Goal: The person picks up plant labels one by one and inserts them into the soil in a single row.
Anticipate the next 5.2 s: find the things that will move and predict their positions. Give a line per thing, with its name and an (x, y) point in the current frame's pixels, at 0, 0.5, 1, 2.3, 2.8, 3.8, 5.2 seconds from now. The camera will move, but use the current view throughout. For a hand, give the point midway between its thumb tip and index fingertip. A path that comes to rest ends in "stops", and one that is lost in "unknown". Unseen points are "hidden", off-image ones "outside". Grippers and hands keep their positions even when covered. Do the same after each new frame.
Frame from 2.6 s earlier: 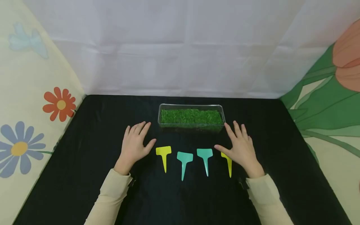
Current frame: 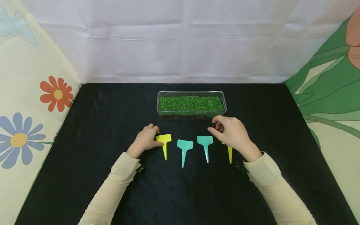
yellow T-shaped plant label: (164, 139) (165, 139) (163, 137) (166, 128) (171, 129) (173, 129) (174, 126)
left hand: (168, 140) (169, 140) (168, 136) (170, 129) (175, 130) stops
right hand: (218, 127) (218, 128) (217, 128) (201, 126) (188, 128) (182, 130) (185, 126)

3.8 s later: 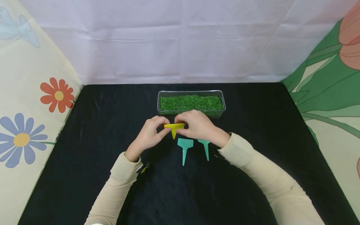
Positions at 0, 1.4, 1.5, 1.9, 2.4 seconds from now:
yellow T-shaped plant label: (174, 127) (175, 124) (175, 123) (174, 116) hidden
left hand: (178, 129) (175, 128) (174, 128) (168, 131) unknown
right hand: (182, 128) (185, 124) (185, 123) (184, 116) unknown

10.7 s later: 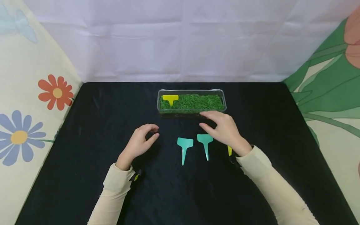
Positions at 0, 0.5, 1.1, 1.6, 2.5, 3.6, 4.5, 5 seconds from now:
teal T-shaped plant label: (185, 144) (185, 144) (185, 144) (185, 144) (185, 144) (187, 144) (189, 138) (189, 135)
left hand: (165, 132) (167, 133) (171, 135) (182, 137) (194, 143) (192, 143) (192, 134) (192, 132)
right hand: (208, 119) (230, 129) (243, 139) (245, 140) (247, 141) (246, 142) (239, 139) (229, 136)

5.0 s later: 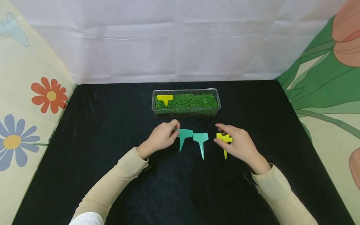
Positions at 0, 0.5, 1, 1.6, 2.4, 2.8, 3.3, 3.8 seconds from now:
teal T-shaped plant label: (184, 134) (186, 134) (187, 133) (187, 131) (187, 131) (189, 128) (190, 121) (187, 108)
left hand: (187, 131) (188, 131) (189, 131) (189, 130) (190, 129) (185, 128) (181, 131) (178, 131)
right hand: (223, 134) (211, 131) (201, 129) (195, 132) (197, 132) (199, 128) (199, 120) (197, 107)

